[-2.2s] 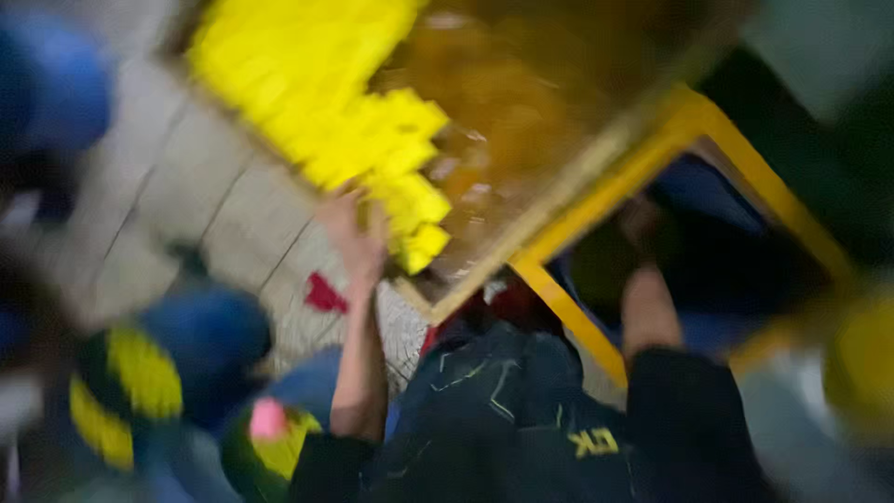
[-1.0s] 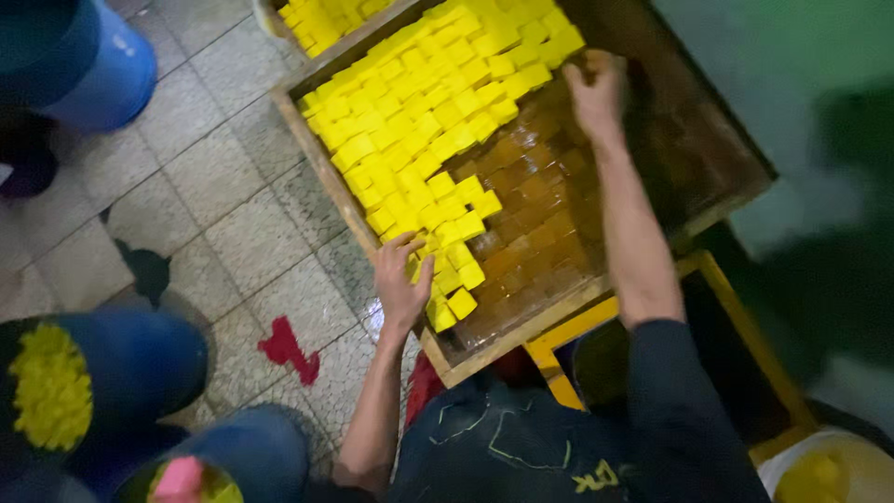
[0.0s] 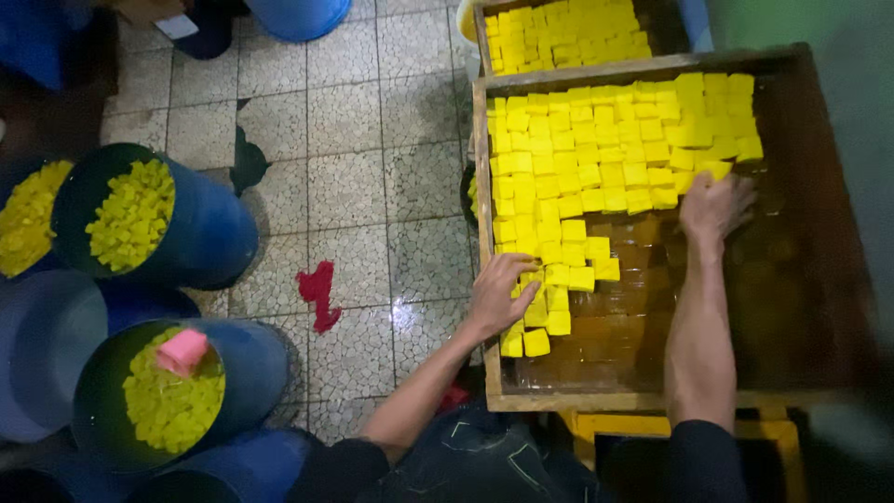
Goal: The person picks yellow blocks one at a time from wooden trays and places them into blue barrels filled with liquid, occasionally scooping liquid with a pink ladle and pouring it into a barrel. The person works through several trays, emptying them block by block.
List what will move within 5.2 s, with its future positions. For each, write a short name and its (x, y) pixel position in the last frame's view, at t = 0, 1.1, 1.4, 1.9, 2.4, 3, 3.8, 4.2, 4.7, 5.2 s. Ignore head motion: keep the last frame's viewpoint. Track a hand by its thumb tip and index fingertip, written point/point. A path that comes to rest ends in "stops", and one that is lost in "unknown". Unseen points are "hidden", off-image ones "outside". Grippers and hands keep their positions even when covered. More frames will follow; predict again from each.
stack of yellow blocks: hidden (537, 319) (542, 321) (537, 318) (540, 263) (534, 272) (536, 264) (534, 267) (596, 373) hidden
left hand: (536, 284)/(531, 268) (534, 297)/(555, 298) (534, 297)/(559, 304) (532, 298)/(552, 298) (517, 235)/(547, 238) (523, 253)/(553, 253) (514, 229)/(552, 230) (491, 231)/(537, 231) (553, 304)/(566, 282) (489, 307)/(482, 280)
right hand: (710, 176)/(741, 154) (689, 200)/(716, 204) (694, 198)/(712, 197) (656, 200)/(676, 209) (560, 270)/(581, 248) (662, 189)/(683, 185) (604, 226)/(633, 207) (521, 295)/(576, 251) (607, 384)/(624, 359) (594, 468)/(601, 471)

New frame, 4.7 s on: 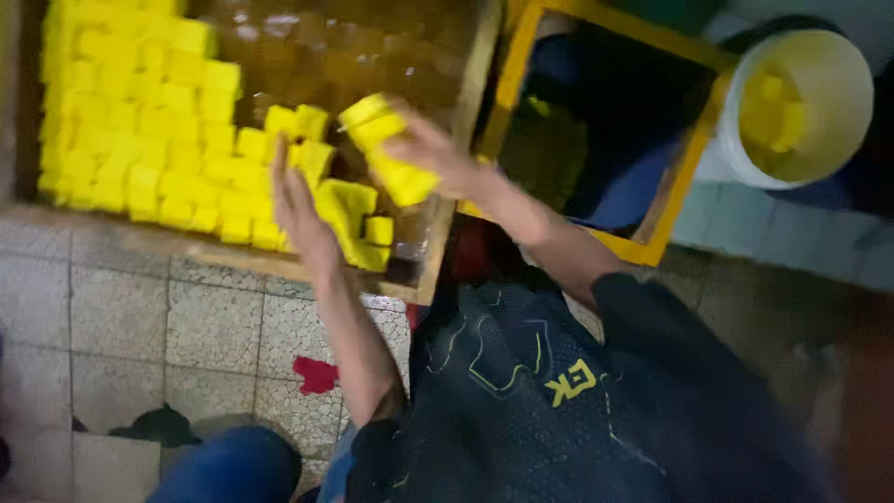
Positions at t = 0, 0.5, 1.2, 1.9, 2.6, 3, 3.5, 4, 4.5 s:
yellow block: (311, 122) (311, 122) (311, 122) (266, 101) (305, 109) (540, 121) hidden hidden hidden
left hand: (284, 179)/(273, 150) (291, 242)/(261, 240) (310, 227)/(280, 218) (312, 193)/(267, 178) (295, 202)/(253, 193) (285, 218)/(255, 211) (281, 219)/(256, 213) (286, 194)/(268, 181) (266, 200)/(246, 190)
right hand: (396, 144)/(386, 110) (513, 164)/(519, 157) (526, 123)/(532, 122) (286, 101)/(291, 75) (324, 107)/(312, 60) (529, 111)/(530, 106) (525, 118)/(525, 111) (352, 138)/(351, 107) (305, 165)/(298, 140)

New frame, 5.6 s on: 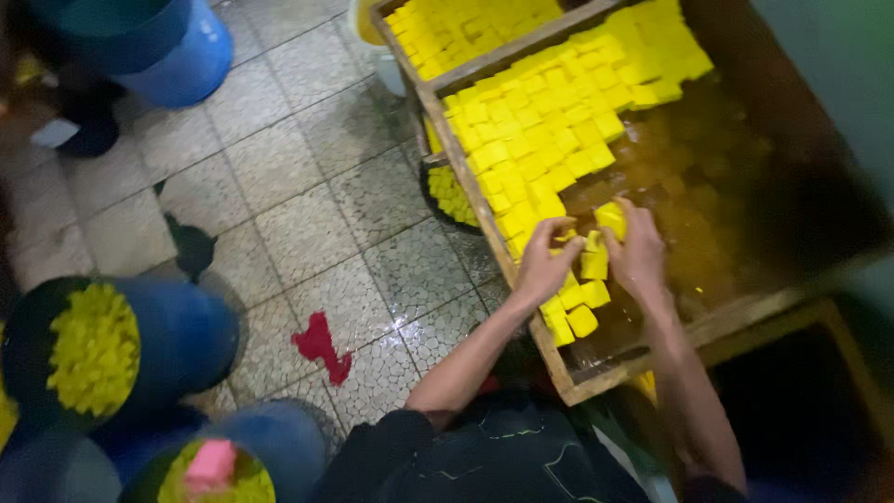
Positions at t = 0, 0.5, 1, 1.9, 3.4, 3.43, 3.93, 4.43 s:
stack of yellow blocks: (609, 221) (564, 235) (543, 241) (541, 222) (527, 208) (530, 209) (580, 238) (793, 383)
left hand: (578, 238)/(569, 220) (547, 217)/(566, 218) (522, 226)/(543, 219) (535, 225)/(540, 193) (479, 191)/(515, 174) (478, 192)/(516, 174) (552, 203)/(579, 183) (570, 263)/(556, 226)
right hand: (601, 231)/(615, 196) (593, 239)/(605, 222) (566, 240)/(580, 231) (589, 162)/(606, 149) (556, 224)/(573, 193) (549, 236)/(564, 205) (566, 227)/(601, 186) (782, 379)/(838, 374)

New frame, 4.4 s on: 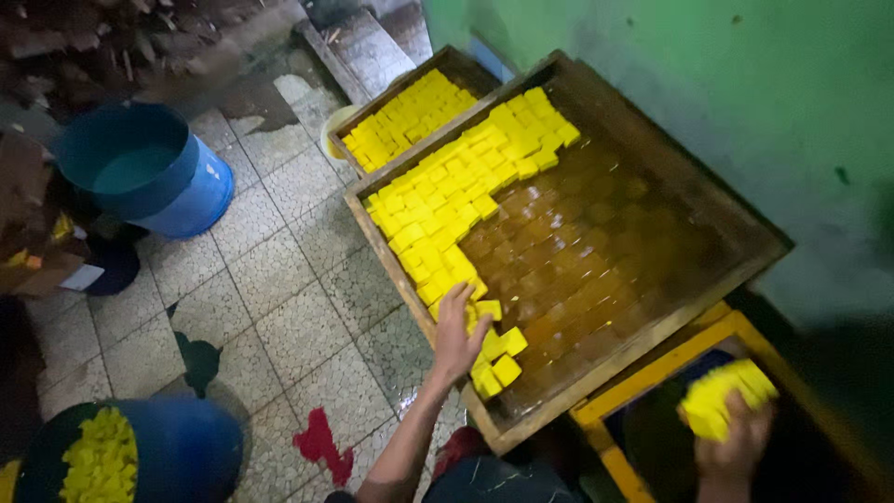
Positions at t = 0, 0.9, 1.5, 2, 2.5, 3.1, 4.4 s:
handful of yellow blocks: hidden hidden hidden (515, 360) (509, 366) (480, 354) (512, 384)
left hand: (491, 315)/(472, 284) (454, 344)/(439, 325) (457, 348)/(447, 331) (469, 342)/(462, 318) (500, 327)/(505, 300) (453, 333)/(475, 334) (468, 334)/(477, 324)
right hand: (716, 394)/(761, 380) (673, 450)/(675, 447) (653, 457)/(656, 455) (586, 345)/(591, 337) (507, 368)/(517, 356) (471, 381)/(484, 361) (504, 390)/(522, 369)

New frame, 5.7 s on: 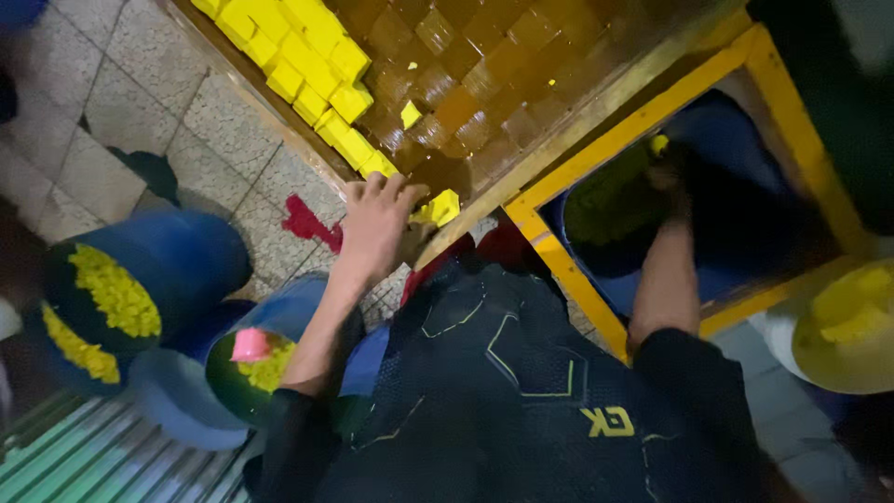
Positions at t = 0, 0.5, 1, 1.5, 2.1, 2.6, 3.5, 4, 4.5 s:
stack of yellow blocks: (443, 207) (482, 157) (463, 21) (369, 36) (292, 53) (282, 92) (287, 81) (290, 70) (331, 21)
left hand: (426, 227)/(423, 190) (466, 178)/(473, 144) (474, 120)/(472, 78) (333, 130)/(322, 108) (277, 42)/(278, 16) (245, 79)/(276, 47) (252, 74)/(274, 41) (259, 66)/(268, 30) (270, 15)/outside
right hand: (652, 161)/(658, 148) (516, 188)/(513, 136) (463, 35)/outside (366, 59)/(383, 16) (297, 89)/(264, 29) outside outside outside (332, 49)/outside

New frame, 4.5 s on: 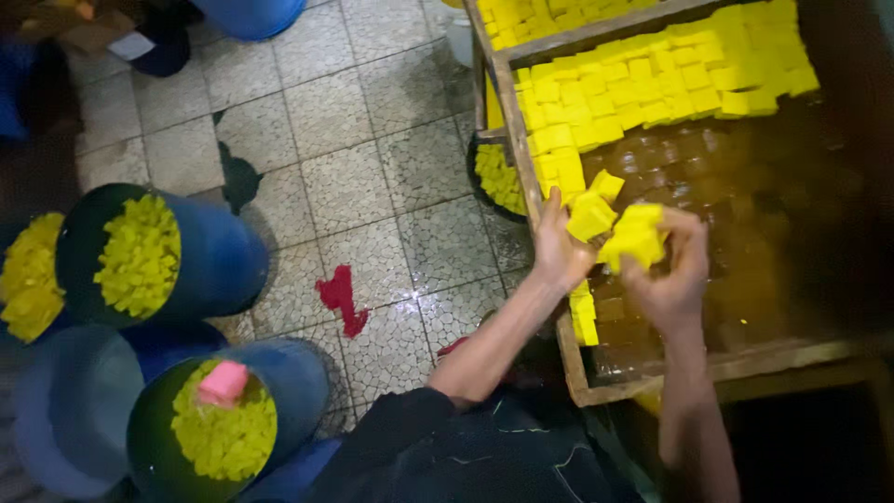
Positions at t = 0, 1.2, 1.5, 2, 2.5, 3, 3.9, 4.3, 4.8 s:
handful of yellow blocks: hidden hidden hidden hidden (569, 215) (541, 218) (565, 230) (744, 382) hidden
left hand: (553, 194)/(594, 192) (551, 312)/(554, 286) (553, 312)/(563, 290) (554, 266)/(584, 253) (563, 229)/(561, 204) (521, 201)/(537, 198) (546, 199)/(575, 193) (620, 305)/(624, 270) (551, 307)/(553, 289)
right hand: (625, 249)/(657, 222) (692, 450)/(703, 454) (646, 452)/(658, 455) (778, 401)/(779, 395) (602, 177)/(618, 149) (591, 207)/(599, 205) (560, 269)/(610, 218) (726, 394)/(749, 368) (709, 444)/(711, 448)

